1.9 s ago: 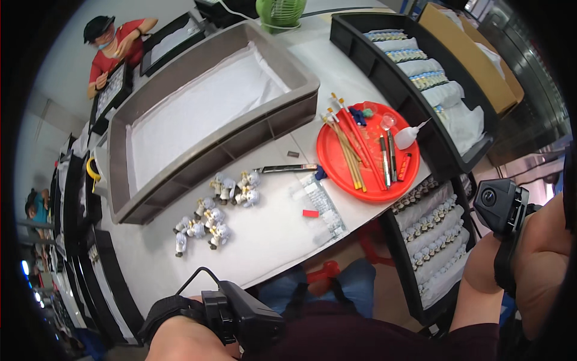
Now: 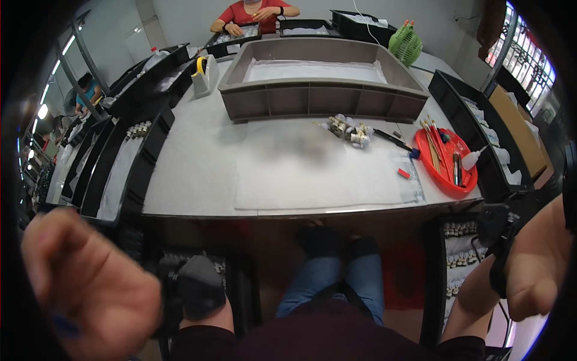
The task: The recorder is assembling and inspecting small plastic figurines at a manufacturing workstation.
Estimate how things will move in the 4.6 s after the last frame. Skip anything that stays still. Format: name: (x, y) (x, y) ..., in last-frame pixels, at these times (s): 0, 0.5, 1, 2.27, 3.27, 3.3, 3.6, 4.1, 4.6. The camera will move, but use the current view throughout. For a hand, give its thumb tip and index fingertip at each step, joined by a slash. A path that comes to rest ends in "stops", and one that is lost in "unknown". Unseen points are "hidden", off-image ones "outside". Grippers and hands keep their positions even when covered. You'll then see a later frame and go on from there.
small white figurine with pale blue hair: hidden (277, 145) (332, 194) (363, 220) (415, 282) (429, 287) (447, 347) (429, 351) (430, 348)

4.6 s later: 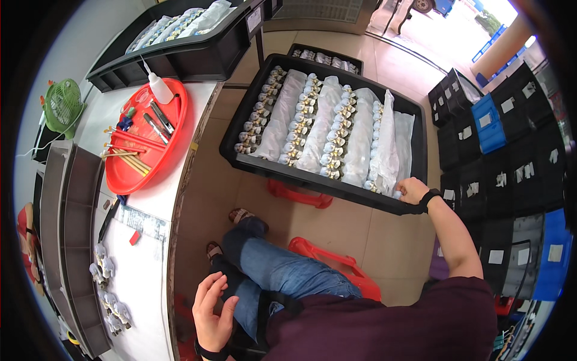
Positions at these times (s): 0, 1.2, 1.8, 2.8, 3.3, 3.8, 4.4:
small white figurine with pale blue hair: (122, 313) (122, 313) (122, 313) (116, 321) (190, 287) (185, 299) (189, 296)
left hand: (236, 300)/(225, 281) (231, 304)/(219, 285) (217, 319)/(200, 301) (118, 325)/(105, 313) (178, 295)/(172, 276) (167, 311)/(166, 294) (170, 310)/(173, 295)
right hand: (403, 199)/(400, 190) (399, 195)/(399, 186) (400, 176)/(399, 171) (403, 190)/(400, 182) (235, 264)/(225, 255) (191, 289)/(190, 302) (199, 283)/(197, 305)

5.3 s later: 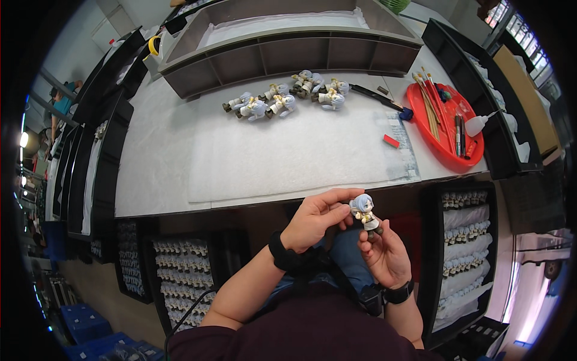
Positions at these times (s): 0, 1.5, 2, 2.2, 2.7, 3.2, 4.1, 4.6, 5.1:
small white figurine with pale blue hair: (366, 215) (359, 220) (361, 254) (430, 273) (431, 322) hidden hidden hidden hidden
small white figurine with pale blue hair: (329, 99) (329, 99) (329, 99) (329, 99) (329, 99) (329, 99) (328, 111) (340, 202) (356, 211)
left hand: (350, 209)/(361, 192) (348, 208)/(357, 203) (354, 258)/(370, 243) (375, 261)/(388, 239) (383, 259)/(393, 240) (378, 255)/(393, 237) (330, 118)/(332, 108) (328, 186)/(337, 179) (341, 201)/(350, 190)
right hand: (389, 220)/(365, 215) (355, 243)/(369, 222) (374, 264)/(384, 246) (435, 286)/(444, 275) (429, 326)/(437, 320) (432, 330)/(439, 324) (373, 228)/(375, 212) (354, 219)/(343, 197) (375, 222)/(350, 222)

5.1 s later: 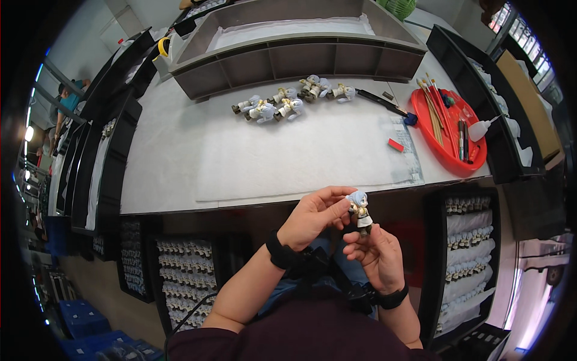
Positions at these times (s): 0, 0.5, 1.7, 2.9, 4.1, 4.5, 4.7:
small white figurine with pale blue hair: (361, 212) (364, 215) (362, 220) (441, 323) hidden hidden hidden
left hand: (346, 203)/(356, 192) (350, 208)/(360, 190) (351, 225)/(359, 201) (383, 229)/(386, 230) (294, 188)/(296, 183) stops
right hand: (380, 224)/(355, 224) (385, 225)/(361, 216) (364, 246)/(375, 222) (436, 323)/(441, 321) (389, 121)/(384, 115) (387, 120)/(384, 116) (374, 106)/(369, 99)

